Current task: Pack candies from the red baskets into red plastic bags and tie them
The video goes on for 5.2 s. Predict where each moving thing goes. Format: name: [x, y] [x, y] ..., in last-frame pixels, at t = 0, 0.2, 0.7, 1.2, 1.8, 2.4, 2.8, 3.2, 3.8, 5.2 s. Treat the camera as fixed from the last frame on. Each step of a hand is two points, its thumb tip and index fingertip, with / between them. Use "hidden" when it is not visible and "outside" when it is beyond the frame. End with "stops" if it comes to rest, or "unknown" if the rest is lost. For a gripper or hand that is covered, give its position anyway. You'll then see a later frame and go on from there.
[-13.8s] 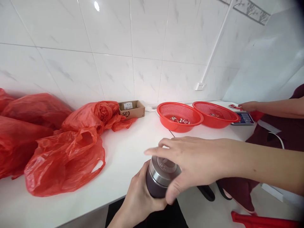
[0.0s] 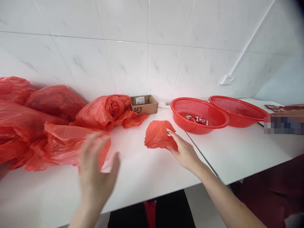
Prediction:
red plastic basket: [199, 116] [199, 116] [199, 116] [199, 116] [199, 116] [199, 116] [199, 116] [199, 116] [195, 118] [176, 117]
large red plastic bag: [71, 146] [72, 153] stops
small red plastic bag: [160, 136] [157, 147] [164, 146] [155, 134] [162, 135] [150, 147] [146, 150] [155, 151] [176, 179] [158, 162]
handful of red, white and yellow wrapped candies: [199, 120] [199, 120] [199, 120] [199, 120] [199, 120] [199, 120] [199, 120] [199, 120] hidden [163, 150]
left hand: [118, 154]/[109, 137] [150, 153]/[145, 137] [150, 137]/[152, 134] [134, 131]/[137, 126] [127, 132]/[127, 126] [142, 145]/[143, 130] [135, 145]/[135, 130] [134, 148]/[140, 134] [152, 159]/[157, 154] [148, 143]/[145, 133]
right hand: [170, 144]/[168, 133] [163, 155]/[161, 137] [166, 142]/[164, 140] [171, 130]/[170, 132] [187, 119]/[189, 119] [159, 121]/[160, 116] [156, 151]/[151, 152] [176, 131]/[172, 128] [178, 121]/[176, 118] [158, 152]/[156, 144]

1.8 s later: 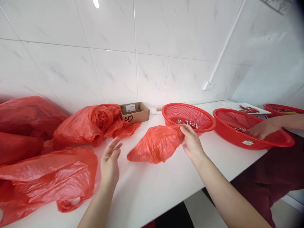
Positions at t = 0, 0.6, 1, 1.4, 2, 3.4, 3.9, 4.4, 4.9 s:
red plastic basket: [189, 118] [189, 118] [189, 118] [189, 118] [187, 124] [169, 125] stops
small red plastic bag: [157, 145] [146, 160] [141, 163] [151, 163] [176, 193] [155, 176] [154, 173] stops
handful of red, white and yellow wrapped candies: [190, 124] [190, 124] [190, 124] [190, 124] hidden [158, 163] stops
dark red candies with white hearts: [180, 122] [180, 122] [180, 122] [180, 122] [180, 122] [180, 122] [168, 129] [146, 156] [148, 173]
flat red wrapped candy: hidden hidden hidden hidden hidden [175, 140] [175, 140] [175, 137] [176, 133]
left hand: [119, 146]/[118, 138] [137, 158]/[136, 141] [128, 159]/[128, 141] [128, 163]/[134, 146] [148, 174]/[153, 166] [143, 155]/[138, 144] [141, 154]/[135, 143] [130, 150]/[131, 143] [130, 150]/[131, 142]
right hand: [180, 126]/[182, 126] [153, 131]/[153, 125] [152, 163]/[147, 164] [171, 139]/[166, 136] [172, 128]/[169, 125] [155, 164]/[151, 155] [168, 134]/[165, 129] [150, 134]/[149, 129] [171, 137]/[171, 135]

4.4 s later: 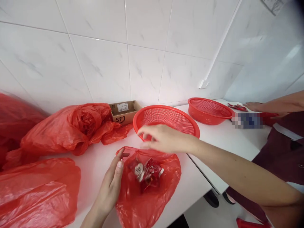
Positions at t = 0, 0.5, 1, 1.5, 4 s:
red plastic basket: [166, 127] [166, 127] [165, 130] [198, 137] [227, 115]
red plastic basket: [210, 111] [210, 111] [210, 111] [210, 111] [174, 115]
small red plastic bag: [147, 189] [148, 187] [146, 192] [147, 188] [148, 174]
dark red candies with white hearts: [139, 171] [142, 184] stops
left hand: [120, 160]/[122, 149] [120, 160]/[122, 148] [120, 160]/[123, 149] [122, 161]/[123, 148] [127, 159]/[125, 151]
right hand: [144, 141]/[142, 135] [167, 140]/[168, 138] [156, 157]/[155, 143] [192, 156]/[189, 155] [167, 126]/[166, 120]

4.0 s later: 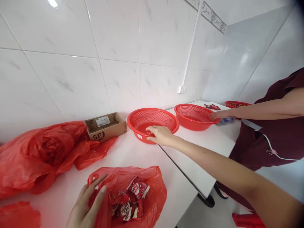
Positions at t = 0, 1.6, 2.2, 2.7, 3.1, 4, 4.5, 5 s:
red plastic basket: [153, 125] [158, 134] stops
small red plastic bag: [131, 198] [149, 159] [150, 167] [151, 167] [139, 190] outside outside [101, 191]
right hand: [148, 137]/[147, 132] [154, 108]/[153, 109] [157, 113]/[156, 113] [162, 114]/[160, 115] [156, 125]/[152, 125] [93, 167]/[96, 167] [105, 170]/[102, 178] [146, 150]/[150, 156]

